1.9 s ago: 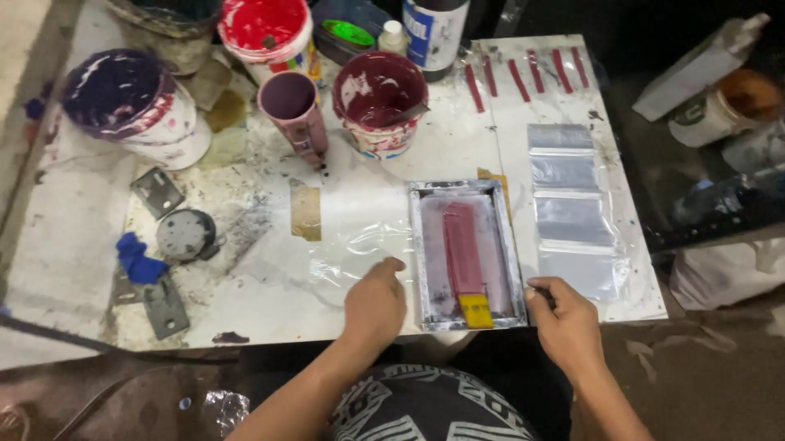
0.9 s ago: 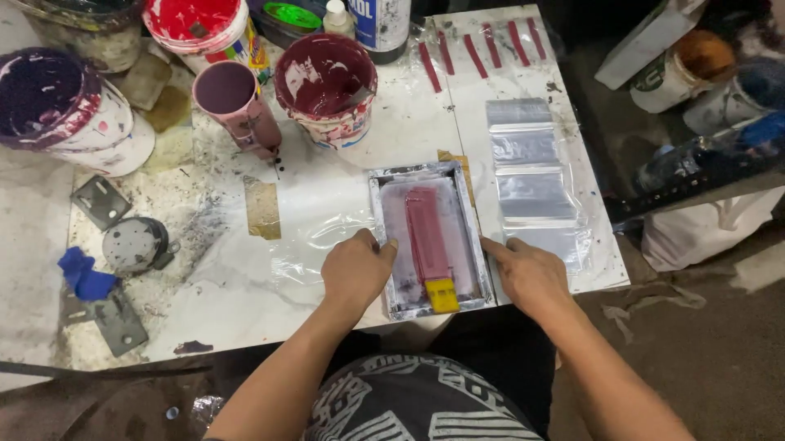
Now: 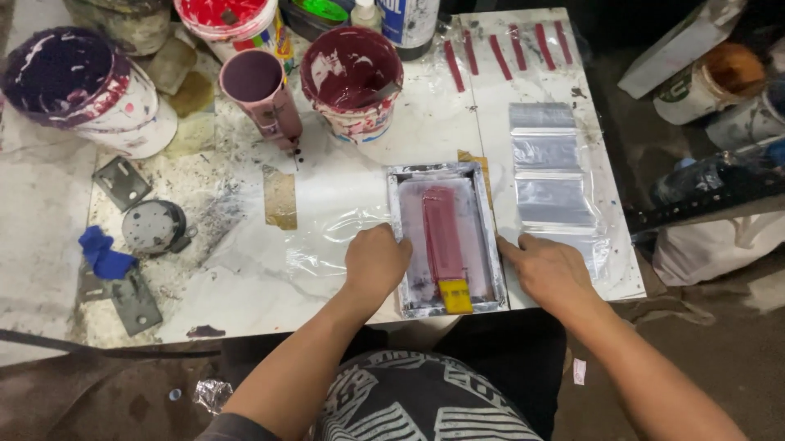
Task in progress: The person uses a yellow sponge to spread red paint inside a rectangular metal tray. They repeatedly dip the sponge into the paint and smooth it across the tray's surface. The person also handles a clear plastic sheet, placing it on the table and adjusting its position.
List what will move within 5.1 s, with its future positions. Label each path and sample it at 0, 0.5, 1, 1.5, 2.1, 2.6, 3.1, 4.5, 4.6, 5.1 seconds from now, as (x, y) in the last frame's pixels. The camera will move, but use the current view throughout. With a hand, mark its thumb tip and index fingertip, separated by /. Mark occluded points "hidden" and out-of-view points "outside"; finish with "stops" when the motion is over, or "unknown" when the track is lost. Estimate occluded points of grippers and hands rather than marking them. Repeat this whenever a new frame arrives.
rectangular metal screen frame: (446, 239) (445, 239) (446, 238) (418, 231) (378, 240) (383, 241) stops
left hand: (402, 245)/(391, 251) (400, 247)/(392, 253) (396, 248)/(390, 253) (370, 241)/(356, 243) (332, 250)/(321, 254) (336, 251)/(327, 253) stops

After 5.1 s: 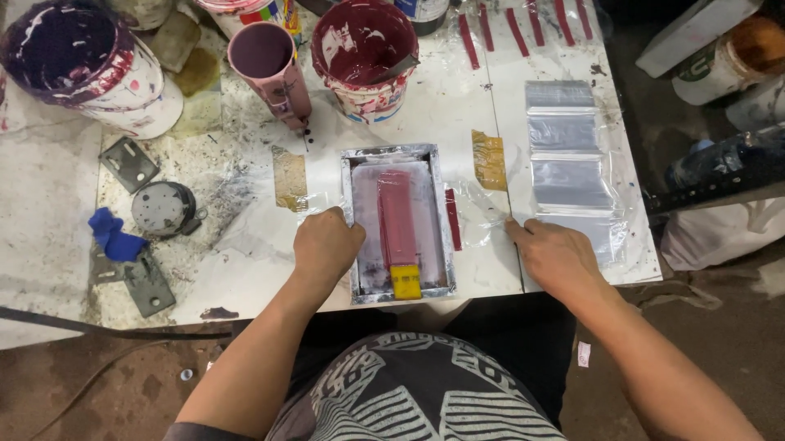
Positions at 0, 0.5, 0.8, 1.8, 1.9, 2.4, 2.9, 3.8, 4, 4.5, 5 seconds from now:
rectangular metal screen frame: (397, 223) (397, 223) (394, 223) (384, 222) stops
yellow sponge squeegee: (406, 281) (406, 281) (406, 281) (398, 242) (398, 223) (380, 182) (383, 189) (373, 182) (376, 189) (388, 256) (376, 182)
left hand: (349, 232)/(341, 234) (356, 230)/(343, 235) (354, 228)/(340, 237) (346, 247)/(352, 223) (345, 248)/(350, 225) (343, 256)/(346, 224) (345, 271)/(346, 224) stops
right hand: (524, 235)/(514, 234) (514, 237)/(509, 231) (524, 234)/(514, 215) (405, 245)/(406, 236) (408, 225)/(407, 217) (393, 185)/(404, 192) (392, 194)/(399, 198) (383, 186)/(382, 185) (386, 194)/(391, 195) (403, 269)/(407, 270) (390, 189)/(386, 185)

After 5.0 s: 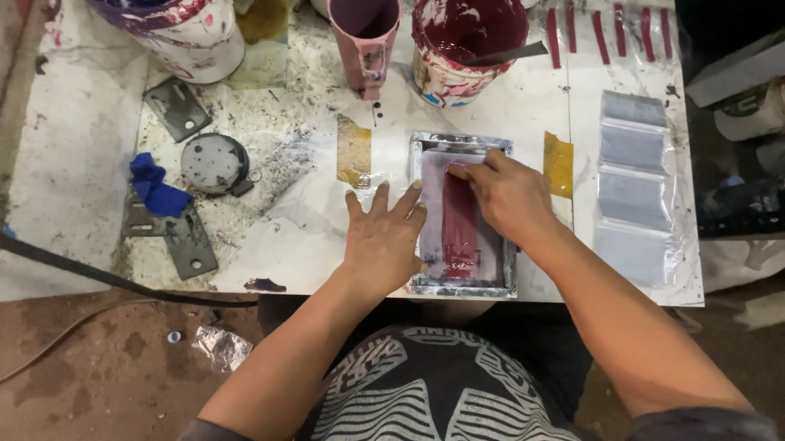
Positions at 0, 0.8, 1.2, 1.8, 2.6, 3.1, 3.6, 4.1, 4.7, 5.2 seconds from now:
yellow sponge squeegee: (459, 172) (468, 216) (456, 188) (463, 234) (462, 254) (459, 176) (461, 268) (459, 175) (460, 257) (466, 267)
right hand: (473, 181)/(468, 176) (488, 224)/(476, 219) (469, 198)/(473, 205) (486, 240)/(485, 240) (479, 271)/(476, 271) (466, 177)/(465, 179) (480, 289)/(474, 285) (473, 181)/(471, 181) (477, 273)/(475, 278) (485, 282)/(481, 274)

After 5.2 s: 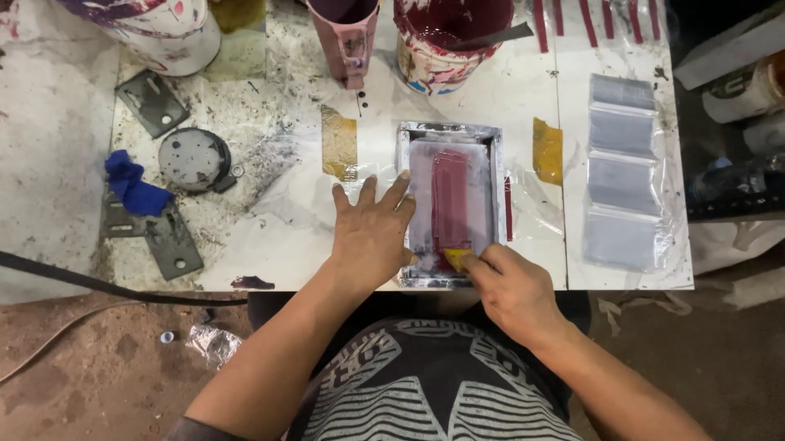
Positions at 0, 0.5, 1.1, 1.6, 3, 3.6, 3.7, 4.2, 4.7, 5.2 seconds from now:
rectangular metal screen frame: (449, 205) (449, 204) (451, 206) (452, 206) (383, 202) (381, 198) stops
yellow sponge squeegee: (456, 257) (453, 261) (387, 266) stops
left hand: (408, 259)/(409, 203) (409, 256)/(409, 204) (418, 232)/(409, 203) (410, 217)/(385, 212) (333, 208)/(319, 210) (328, 206)/(319, 206) (328, 206)/(319, 207) (334, 206)/(324, 205) (332, 204)/(324, 204) (342, 196)/(325, 207)
right hand: (475, 272)/(471, 264) (462, 272)/(459, 264) (464, 300)/(473, 264) (555, 231)/(550, 217) (548, 236)/(540, 221) (546, 235)/(537, 219) (547, 235)/(537, 219) (548, 234)/(538, 219) (548, 233)/(538, 219) (545, 231)/(540, 213)

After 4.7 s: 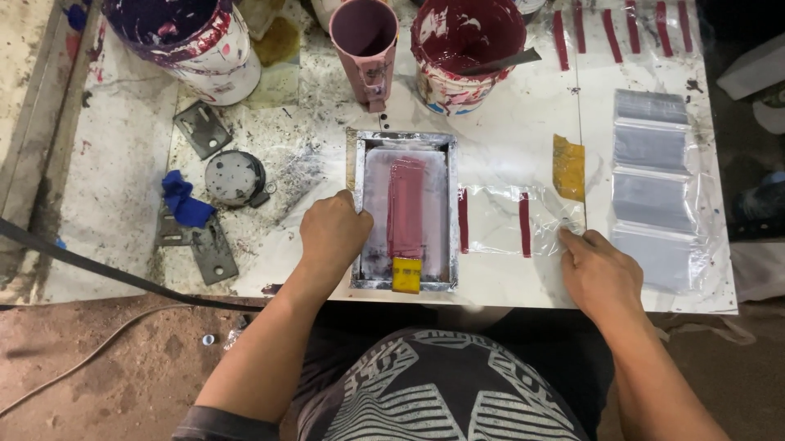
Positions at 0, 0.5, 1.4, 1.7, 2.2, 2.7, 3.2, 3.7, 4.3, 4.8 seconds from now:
yellow sponge squeegee: (406, 274) (406, 274) (405, 254) (410, 181) (393, 178) (397, 257) (401, 171) (399, 262) (400, 161) (401, 257)
left hand: (356, 218)/(349, 218) (365, 210)/(349, 221) (361, 249)/(362, 211) (352, 256)/(359, 209) (354, 265)/(359, 209) stops
right hand: (572, 249)/(561, 234) (568, 247)/(565, 228) (419, 266)/(421, 259) (420, 188)/(421, 174) (403, 183)/(409, 188) (408, 274)/(412, 272) (419, 179)/(417, 173) (413, 273)/(414, 276) (410, 167)/(412, 162) (415, 275)/(417, 277)

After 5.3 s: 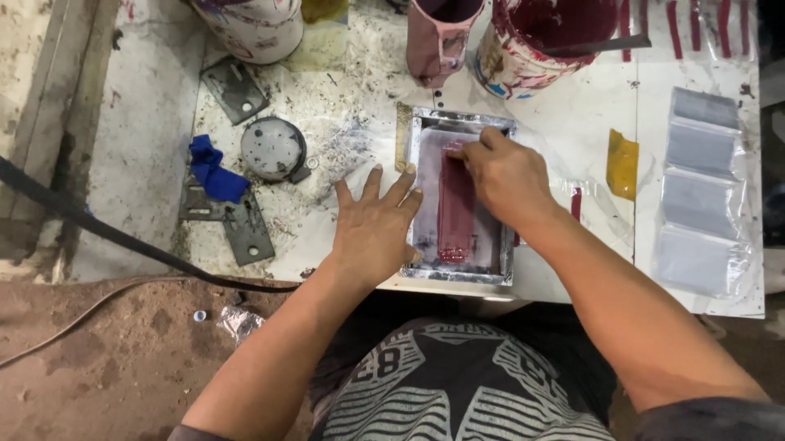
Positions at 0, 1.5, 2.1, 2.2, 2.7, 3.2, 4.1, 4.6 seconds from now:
yellow sponge squeegee: (455, 153) (454, 165) (456, 255) (453, 254) (456, 152) (459, 233) (450, 157) (459, 218)
right hand: (470, 159)/(475, 160) (460, 174)/(462, 171) (473, 273)/(467, 269) (475, 267)/(469, 267) (464, 166)/(467, 161) (473, 248)/(475, 254) (456, 170)/(460, 165) (479, 216)/(471, 211)

